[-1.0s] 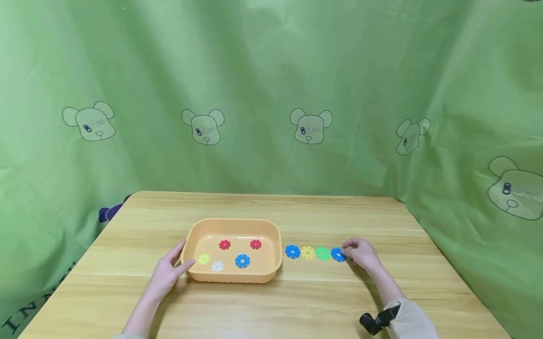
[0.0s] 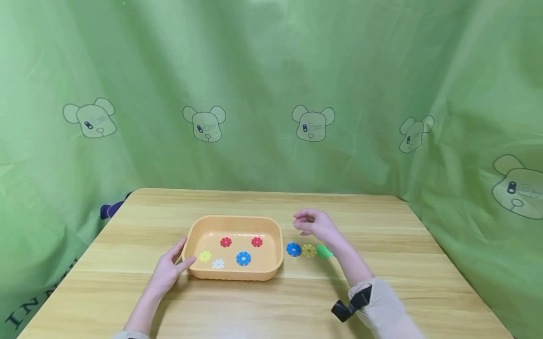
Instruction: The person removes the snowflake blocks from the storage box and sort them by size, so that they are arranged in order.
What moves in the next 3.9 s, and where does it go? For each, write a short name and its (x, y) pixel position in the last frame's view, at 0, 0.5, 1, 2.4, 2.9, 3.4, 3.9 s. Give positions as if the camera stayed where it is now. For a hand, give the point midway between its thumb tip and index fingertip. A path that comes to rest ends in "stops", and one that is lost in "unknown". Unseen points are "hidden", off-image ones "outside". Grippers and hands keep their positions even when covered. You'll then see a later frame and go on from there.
large blue snowflake block: (243, 258) (243, 258) (243, 258) (242, 256) (249, 237) (269, 225) (309, 227)
right hand: (307, 220) (270, 232) (256, 244) (256, 250) (264, 233) (284, 220) (325, 222)

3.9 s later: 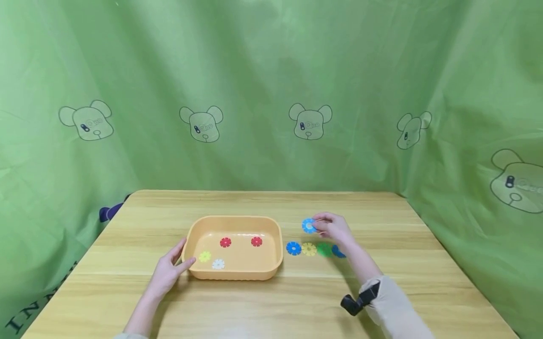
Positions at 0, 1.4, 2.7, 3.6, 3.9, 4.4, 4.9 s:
large blue snowflake block: (310, 226) (356, 250) stops
right hand: (325, 220) (371, 247) (340, 218) (275, 219) (266, 227) (268, 239) (264, 245)

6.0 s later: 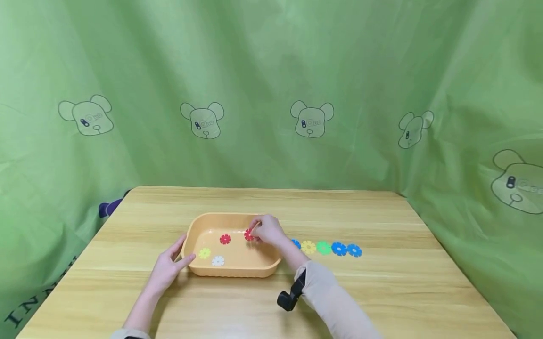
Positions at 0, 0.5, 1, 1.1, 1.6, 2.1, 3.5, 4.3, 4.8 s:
small red snowflake block: (249, 234) (268, 217) (311, 219) (321, 221) (360, 234) (370, 250) hidden (367, 251) (367, 251)
right hand: (265, 231) (283, 213) (326, 217) (335, 218) (372, 232) (384, 246) (322, 212) (242, 232) (228, 249)

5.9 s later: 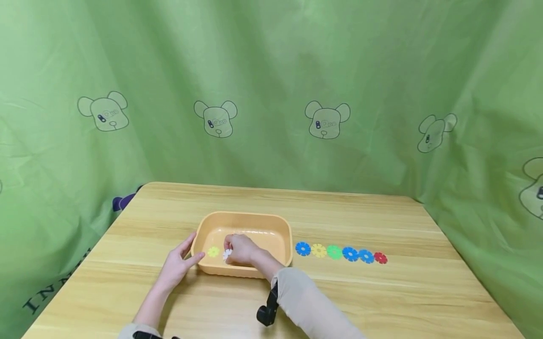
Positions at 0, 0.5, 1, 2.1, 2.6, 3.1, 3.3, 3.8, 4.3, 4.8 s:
small white snowflake block: (227, 254) (238, 248) (260, 231) (359, 233) (392, 246) (396, 257) stops
right hand: (241, 256) (251, 245) (275, 227) (372, 231) (407, 244) (412, 255) (410, 254) (407, 248) (369, 220) (310, 209)

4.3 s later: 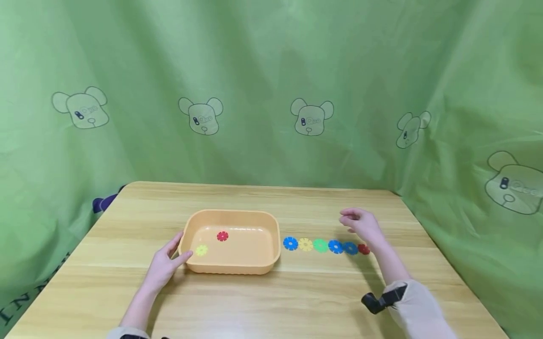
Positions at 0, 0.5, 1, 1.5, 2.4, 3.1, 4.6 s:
small red snowflake block: (222, 236) (222, 236) (222, 236) (222, 236) (224, 242) (238, 237) (351, 246)
right hand: (352, 214) (297, 205) (249, 217) (235, 228) (237, 241) (253, 232) (367, 243)

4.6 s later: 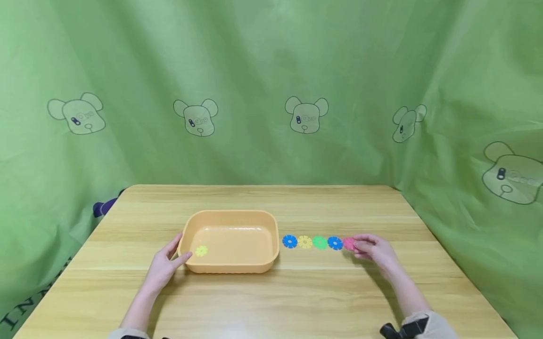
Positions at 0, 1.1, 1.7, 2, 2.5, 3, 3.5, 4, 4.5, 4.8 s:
small red snowflake block: (349, 243) (388, 243) stops
right hand: (365, 239) (404, 241) (404, 241) (400, 237) (359, 220) (316, 215) (274, 214) (240, 216) (215, 231) (212, 240)

